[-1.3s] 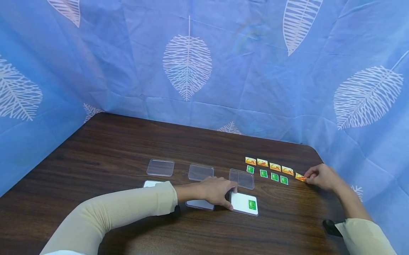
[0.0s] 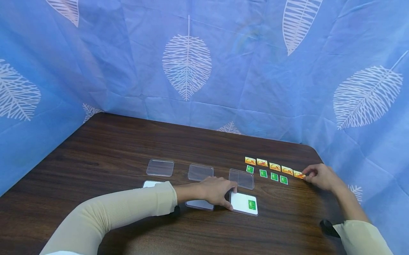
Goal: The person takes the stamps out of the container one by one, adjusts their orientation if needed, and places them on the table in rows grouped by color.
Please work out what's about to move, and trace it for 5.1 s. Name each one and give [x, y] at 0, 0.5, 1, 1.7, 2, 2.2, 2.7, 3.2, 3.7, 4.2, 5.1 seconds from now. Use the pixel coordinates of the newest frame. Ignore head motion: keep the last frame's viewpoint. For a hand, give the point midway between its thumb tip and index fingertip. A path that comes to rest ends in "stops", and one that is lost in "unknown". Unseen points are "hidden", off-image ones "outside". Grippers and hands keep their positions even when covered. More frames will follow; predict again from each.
right hand: [308, 177] [303, 176] [297, 177] [288, 177] [288, 177] [287, 177] [279, 180] [272, 190] [264, 198] [260, 203] [257, 206]

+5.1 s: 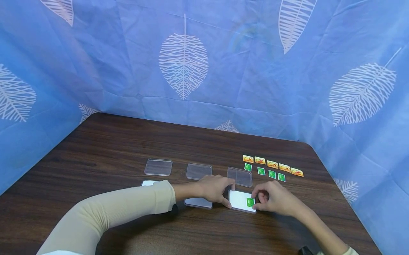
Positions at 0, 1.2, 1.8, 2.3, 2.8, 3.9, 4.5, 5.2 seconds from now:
green stamp: [251, 203] [251, 203] [251, 203] [251, 202] [250, 202] [251, 201] [258, 197] [267, 190]
right hand: [255, 204] [256, 204] [256, 205] [256, 203] [255, 202] [257, 202] [264, 197] [273, 191]

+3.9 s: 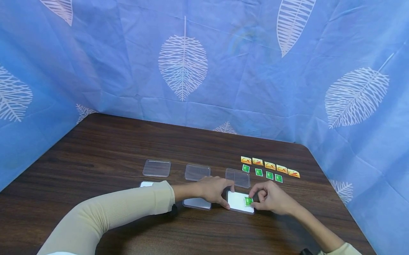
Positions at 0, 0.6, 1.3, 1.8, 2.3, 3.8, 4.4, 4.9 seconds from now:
green stamp: [249, 201] [256, 198] [265, 191] [271, 188] [276, 185] [289, 178] stops
right hand: [255, 202] [262, 198] [271, 192] [277, 189] [282, 186] [295, 180] stops

